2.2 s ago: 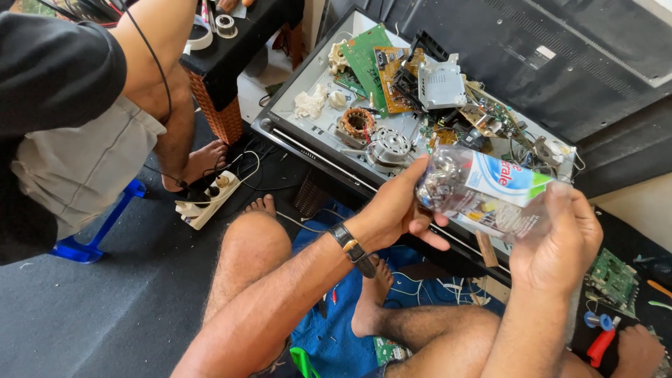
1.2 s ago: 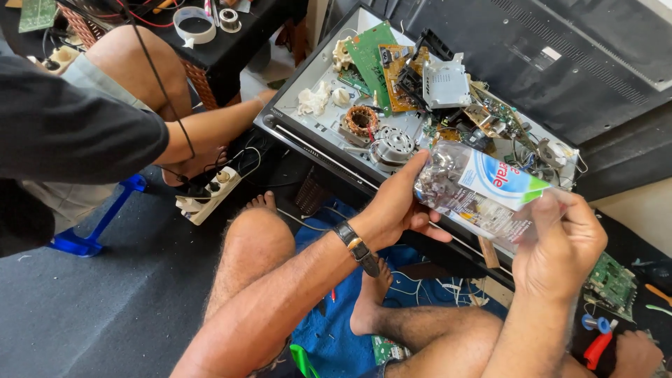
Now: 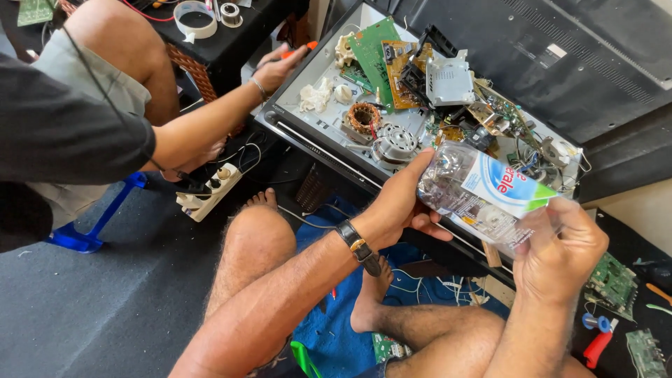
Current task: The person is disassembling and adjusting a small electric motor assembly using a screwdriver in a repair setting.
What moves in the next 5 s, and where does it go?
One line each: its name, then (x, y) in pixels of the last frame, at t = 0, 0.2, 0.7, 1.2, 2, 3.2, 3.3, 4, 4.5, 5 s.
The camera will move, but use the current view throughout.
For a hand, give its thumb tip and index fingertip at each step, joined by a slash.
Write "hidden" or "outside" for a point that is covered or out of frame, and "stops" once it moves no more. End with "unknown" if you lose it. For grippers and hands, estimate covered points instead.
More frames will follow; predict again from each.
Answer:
right hand: (534, 213)/(539, 208) (534, 209)/(541, 200) (541, 214)/(552, 199) (535, 212)/(536, 201) (537, 217)/(538, 215) (544, 213)/(548, 202) (544, 214)/(548, 200) (535, 217)/(542, 202) (526, 222)/(533, 211) (528, 219)/(534, 204)

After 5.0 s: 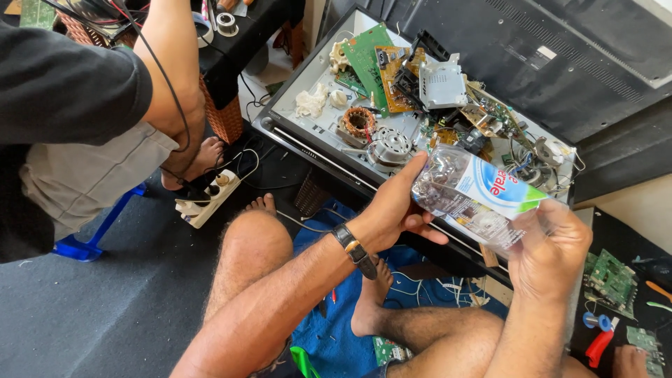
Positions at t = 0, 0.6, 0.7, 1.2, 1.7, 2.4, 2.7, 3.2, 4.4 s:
clear cut plastic bottle of screws: (479, 197) (479, 199) (477, 199) (475, 202) (480, 202) (480, 204) (477, 208) stops
right hand: (522, 217)/(528, 202) (524, 219)/(530, 208) (520, 219)/(526, 209) (509, 223)/(520, 206) (521, 220)/(534, 200) (519, 220)/(529, 207) (510, 229)/(522, 213) (505, 230)/(519, 216) (516, 231)/(526, 220)

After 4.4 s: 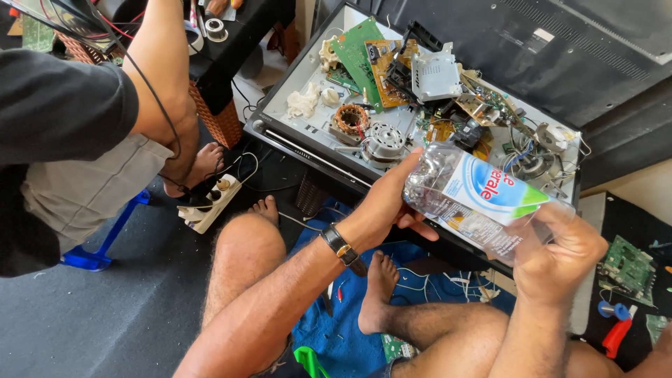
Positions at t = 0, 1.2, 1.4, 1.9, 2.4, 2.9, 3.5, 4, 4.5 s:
clear cut plastic bottle of screws: (472, 200) (485, 199) (475, 196) (475, 195) (478, 196) (474, 199) (477, 196) (478, 188) (466, 180)
red-handled screwdriver: hidden hidden hidden hidden hidden hidden (560, 206) (552, 204) (575, 214)
left hand: (412, 147)/(443, 184) (429, 156)/(460, 165) (428, 153)/(458, 164) (425, 152)/(454, 165) (425, 151)/(458, 162) (427, 156)/(462, 168) (419, 150)/(460, 165) (407, 144)/(449, 157) (389, 136)/(437, 152)
right hand: (514, 217)/(524, 205) (546, 210)/(549, 195) (544, 207)/(546, 195) (540, 206)/(542, 197) (540, 207)/(546, 196) (548, 203)/(548, 199) (558, 201)/(556, 198) (576, 207)/(575, 206) (604, 220)/(604, 221)

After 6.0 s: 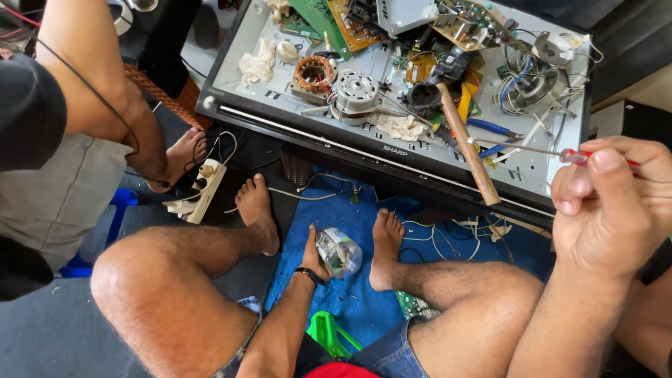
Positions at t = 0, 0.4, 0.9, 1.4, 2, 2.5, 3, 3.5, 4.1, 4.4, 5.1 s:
clear cut plastic bottle of screws: (338, 252) (344, 241) (333, 227) (344, 222) stops
red-handled screwdriver: (565, 155) (552, 154) (561, 145) (568, 151) (591, 141) (658, 147) (602, 135) (538, 133) (478, 144) (472, 144) (467, 144)
wooden-handled hammer: (465, 142) (465, 142) (465, 142) (465, 142) (465, 142) (465, 142) (465, 142) (465, 142) (465, 142) (464, 142) (446, 153)
left hand: (309, 225)/(338, 235) (324, 218)/(353, 234) (312, 231)/(341, 243) (405, 213)/(409, 203) (475, 113)/(481, 109) (408, 59)/(409, 88) (379, 63)/(383, 77) (377, 80)/(368, 97) (365, 80)/(356, 94) (360, 89)/(351, 96) (375, 107)/(353, 77)
right hand: (606, 154)/(608, 157) (588, 154)/(585, 152) (596, 146)/(589, 141) (600, 153)/(596, 148) (626, 144)/(616, 139) outside (616, 138)/(617, 132) (559, 95)/(542, 113) (458, 149)/(471, 146) (455, 149)/(465, 146) (464, 150)/(463, 147)

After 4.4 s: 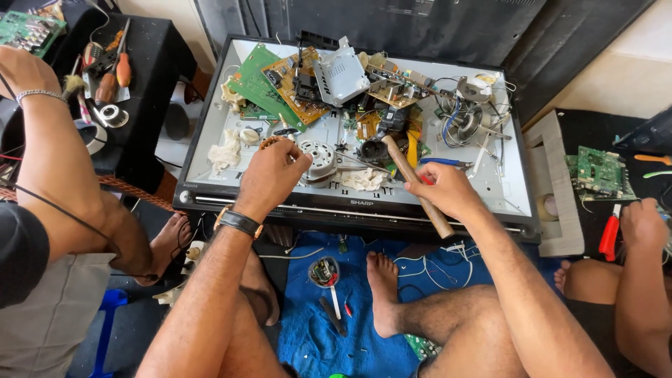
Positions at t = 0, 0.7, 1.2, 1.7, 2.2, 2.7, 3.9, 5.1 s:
red-handled screwdriver: (418, 181) (414, 182) (488, 169) (522, 115) (511, 111) (501, 132) (479, 115) (475, 113)
wooden-handled hammer: (412, 181) (397, 193) stops
left hand: (305, 159)/(299, 165) (322, 171)/(299, 148) (325, 177)/(300, 154) (327, 179)/(301, 156) (327, 176)/(305, 156) (324, 176)/(302, 157) (319, 175)/(298, 155) (318, 177)/(296, 161)
right hand: (404, 189)/(413, 184) (412, 189)/(412, 185) (497, 153)/(494, 155) (534, 118)/(542, 111) (532, 110)/(528, 106) (520, 114)/(511, 121) (496, 108)/(490, 109) (470, 119)/(481, 107)

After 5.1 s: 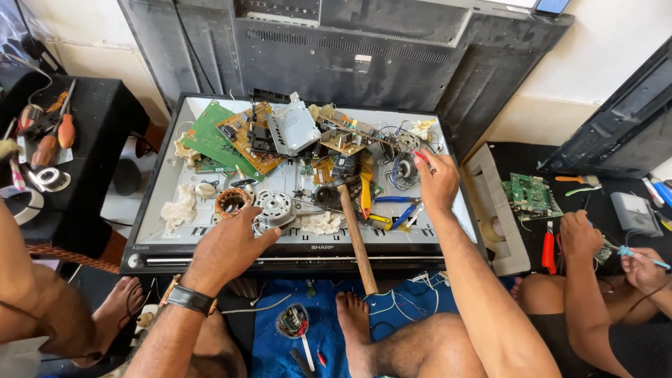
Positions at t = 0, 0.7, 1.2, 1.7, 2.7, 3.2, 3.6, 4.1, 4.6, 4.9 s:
red-handled screwdriver: (418, 155) (436, 163) (418, 166) (444, 178) (417, 169) (401, 163) (365, 183) (347, 184) (322, 211) (311, 209)
silver motor with perforated end cap: (274, 207) (274, 207) (274, 207) (274, 207) (274, 207) (274, 207) (268, 192) (275, 169) (243, 189) (240, 188)
silver motor with shaft and loose wires: (402, 170) (402, 170) (406, 174) (425, 189) (410, 207) stops
left hand: (275, 230)/(253, 214) (277, 234)/(256, 217) (281, 237)/(261, 221) (282, 236)/(262, 220) (270, 229)/(253, 210) (289, 213)/(255, 193) (291, 201)/(251, 194) (227, 157)/(280, 170) (201, 194)/(266, 183) (195, 200)/(261, 184)
right hand: (414, 161)/(422, 150) (472, 155)/(460, 158) (408, 169)/(419, 168) (425, 196)/(433, 193) (414, 179)/(410, 182) (397, 168)/(397, 158) (348, 185)/(344, 179) (325, 182)/(323, 174) (298, 215)/(294, 202) (284, 216)/(282, 203)

